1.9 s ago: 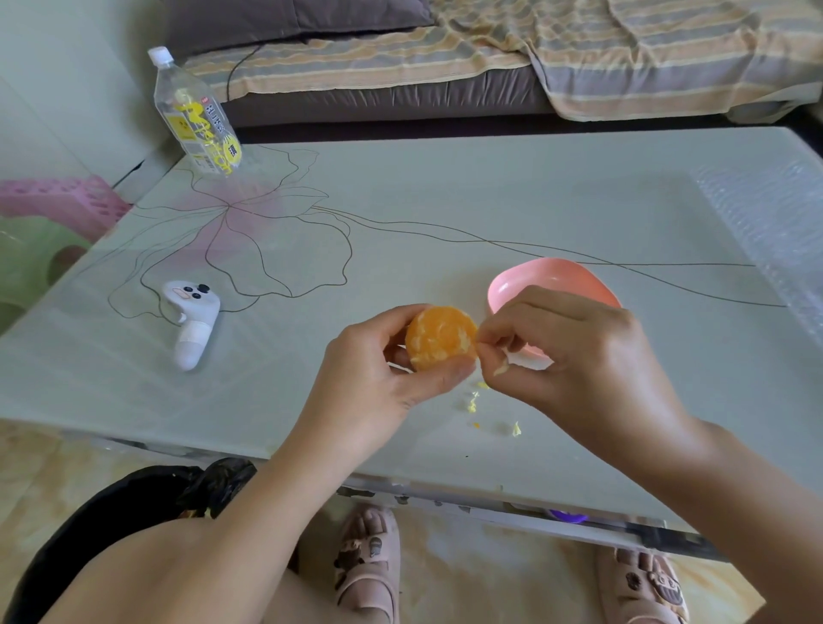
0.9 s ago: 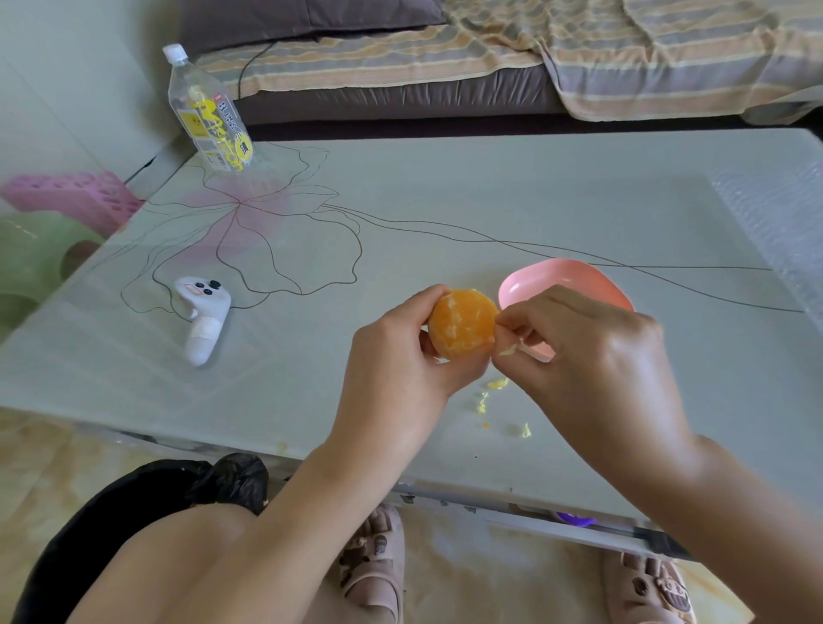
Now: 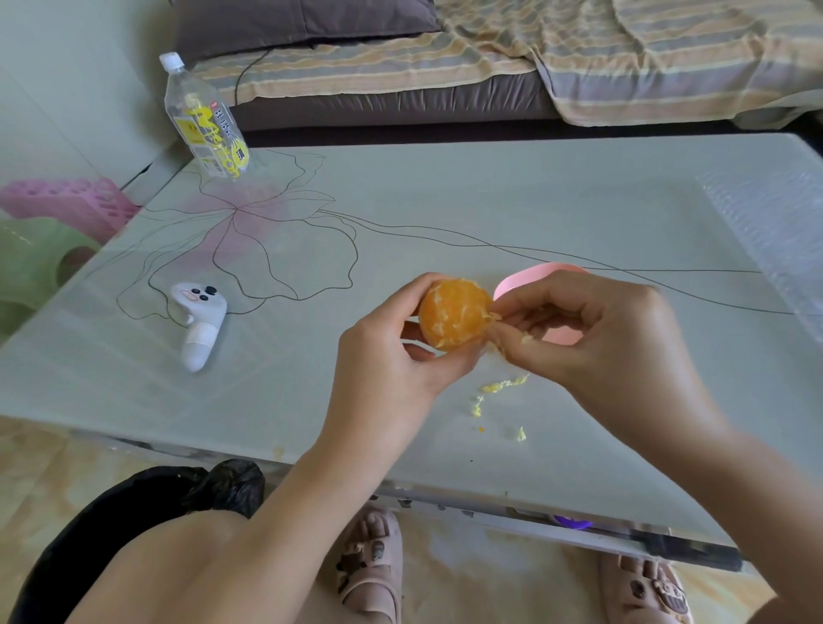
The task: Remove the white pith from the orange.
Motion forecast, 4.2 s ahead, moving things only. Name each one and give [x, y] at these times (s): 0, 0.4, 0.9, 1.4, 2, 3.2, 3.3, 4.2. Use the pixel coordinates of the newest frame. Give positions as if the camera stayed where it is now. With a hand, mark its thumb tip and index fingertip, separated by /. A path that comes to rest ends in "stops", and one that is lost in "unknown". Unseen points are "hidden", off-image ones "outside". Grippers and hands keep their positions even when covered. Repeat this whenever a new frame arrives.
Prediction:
peeled orange: [455, 314] [466, 323] [470, 310] [430, 318] [426, 312] [462, 326] stops
left hand: [497, 337]/[475, 298] [501, 350]/[484, 312] [503, 347]/[480, 283] [441, 336]/[454, 314] [423, 303]/[449, 306] [474, 379]/[482, 278] [475, 375]/[485, 279] [476, 358]/[481, 279]
right hand: [484, 335]/[489, 321] [517, 343]/[511, 339] [522, 310]/[527, 316] [537, 333]/[493, 323] [516, 330]/[487, 320] [490, 328]/[483, 297] [488, 332]/[484, 309] [505, 350]/[512, 342]

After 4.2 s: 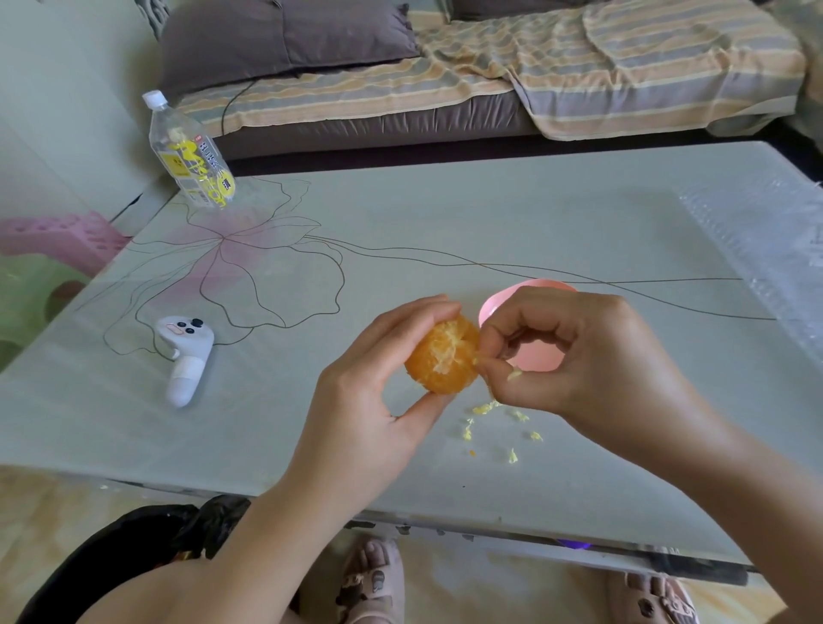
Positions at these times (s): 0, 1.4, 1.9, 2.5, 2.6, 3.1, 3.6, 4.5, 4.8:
peeled orange: [444, 355] [465, 357] [446, 343] [454, 355] [458, 357] [446, 343] [400, 335] [421, 352] [419, 348]
left hand: [457, 386]/[457, 307] [494, 404]/[479, 311] [471, 394]/[454, 303] [475, 399]/[469, 309] [481, 402]/[473, 312] [482, 390]/[457, 300] [410, 341]/[417, 329] [412, 350]/[425, 352] [409, 345]/[426, 345]
right hand: [485, 377]/[487, 371] [502, 362]/[512, 357] [490, 352]/[502, 339] [502, 364]/[528, 351] [502, 363]/[529, 348] [498, 372]/[528, 355] [488, 390]/[504, 378] [515, 386]/[491, 390] [493, 369]/[472, 371]

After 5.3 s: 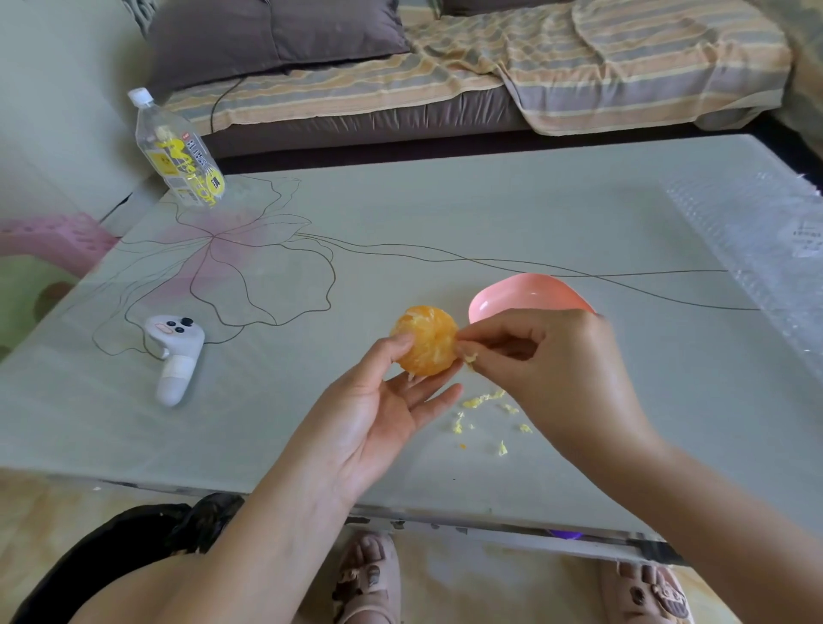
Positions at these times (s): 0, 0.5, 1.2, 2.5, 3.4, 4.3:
peeled orange: [426, 341] [419, 347] [425, 353] [419, 347] [396, 321] [431, 345]
left hand: [421, 341]/[435, 335] [414, 336]/[434, 331] [428, 348]/[440, 342] [419, 343]/[431, 345] [372, 309]/[425, 327] [415, 331]/[442, 339]
right hand: [466, 350]/[454, 344] [446, 363]/[441, 344] [465, 373]/[463, 370] [450, 348]/[447, 351] [479, 378]/[456, 368] [455, 351]/[455, 356]

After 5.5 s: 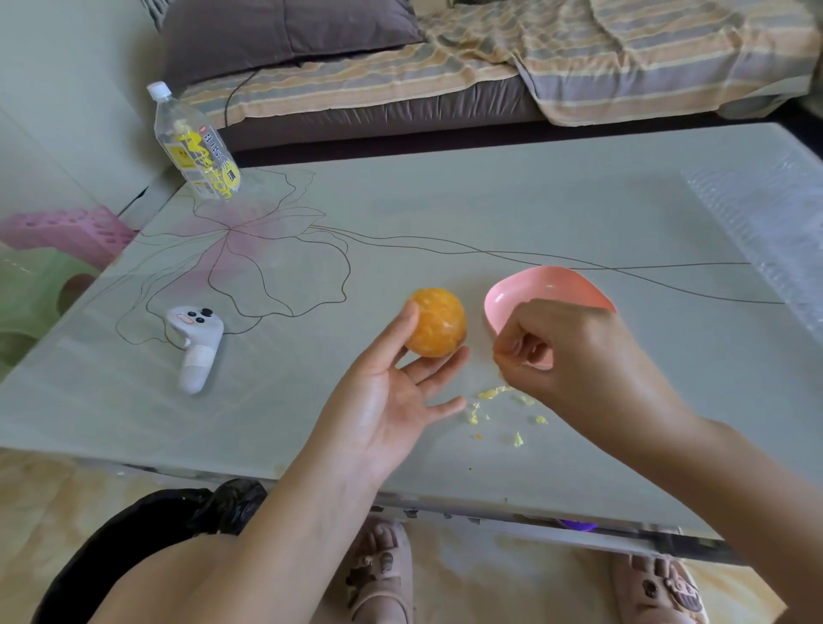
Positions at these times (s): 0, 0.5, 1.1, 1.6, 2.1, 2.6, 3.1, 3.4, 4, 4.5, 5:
peeled orange: [433, 323] [420, 318] [505, 322] [516, 320] [469, 319] [472, 320] [467, 314] [473, 316] [482, 328] [479, 328] [490, 340]
left hand: [421, 308]/[445, 316] [396, 296]/[448, 326] [476, 304]/[542, 326] [492, 320]/[521, 332] [487, 336]/[469, 298] [486, 335]/[468, 296] [474, 336]/[469, 276] [487, 344]/[470, 276] [492, 349]/[486, 294] [474, 338]/[493, 328] [503, 352]/[492, 299]
right hand: [511, 363]/[508, 365] [569, 401]/[537, 386] [557, 347]/[557, 311] [556, 332]/[542, 310] [518, 326]/[504, 318] [518, 323]/[515, 323] [511, 330]/[503, 310] [527, 319]/[514, 317] [541, 330]/[536, 334] [537, 332]/[518, 324] [538, 340]/[527, 340]

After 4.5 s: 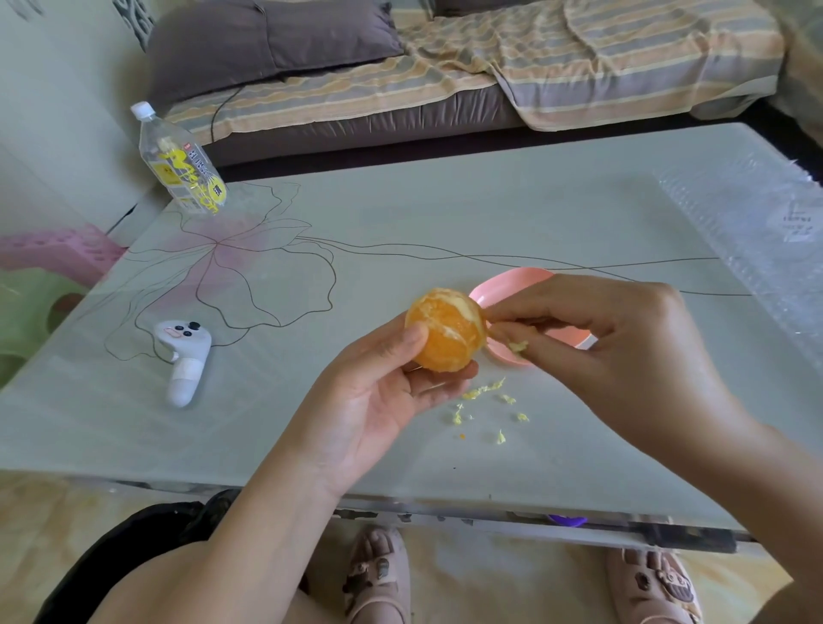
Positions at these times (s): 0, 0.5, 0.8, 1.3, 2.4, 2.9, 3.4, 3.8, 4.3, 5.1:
peeled orange: [445, 329] [459, 340] [458, 340] [459, 343] [457, 331] [455, 333] [452, 329] [451, 331] [436, 320] [455, 348]
left hand: [437, 339]/[462, 329] [466, 351]/[463, 302] [478, 365]/[461, 302] [469, 373]/[462, 303] [473, 371]/[464, 287] [478, 371]/[462, 280] [479, 371]/[460, 274] [481, 367]/[457, 281] [446, 345]/[438, 282] [466, 369]/[474, 313]
right hand: [500, 330]/[483, 324] [503, 339]/[493, 339] [504, 343]/[489, 336] [519, 347]/[517, 362] [502, 334]/[554, 328] [516, 340]/[533, 336] [502, 347]/[544, 334] [494, 351]/[535, 339] [496, 339]/[515, 326] [501, 364]/[504, 357]

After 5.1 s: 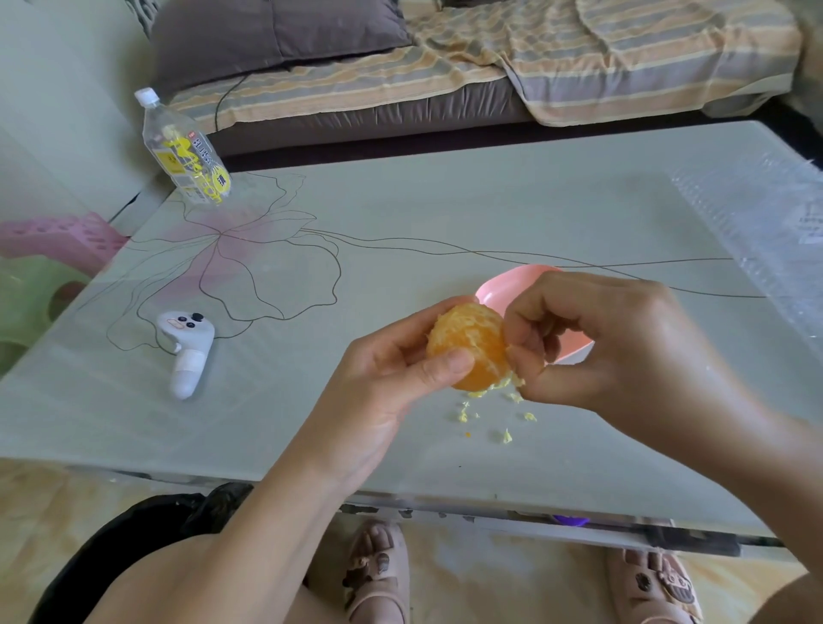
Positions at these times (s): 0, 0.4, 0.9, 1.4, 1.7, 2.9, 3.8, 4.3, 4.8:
peeled orange: [468, 346] [464, 351] [443, 337] [406, 326] [410, 336] [425, 352] [427, 351] [437, 355] [439, 347]
left hand: [481, 368]/[487, 310] [460, 351]/[489, 336] [428, 341]/[464, 332] [400, 330]/[426, 319] [394, 331]/[421, 333] [467, 380]/[454, 332] [470, 388]/[453, 317] [476, 389]/[459, 337] [470, 403]/[459, 308]
right hand: [516, 364]/[519, 356] [513, 369]/[514, 364] [506, 385]/[505, 383] [496, 364]/[485, 367] [479, 350]/[460, 348] [468, 340]/[473, 354] [469, 348]/[458, 336] [488, 346]/[485, 359] [490, 327]/[501, 308]

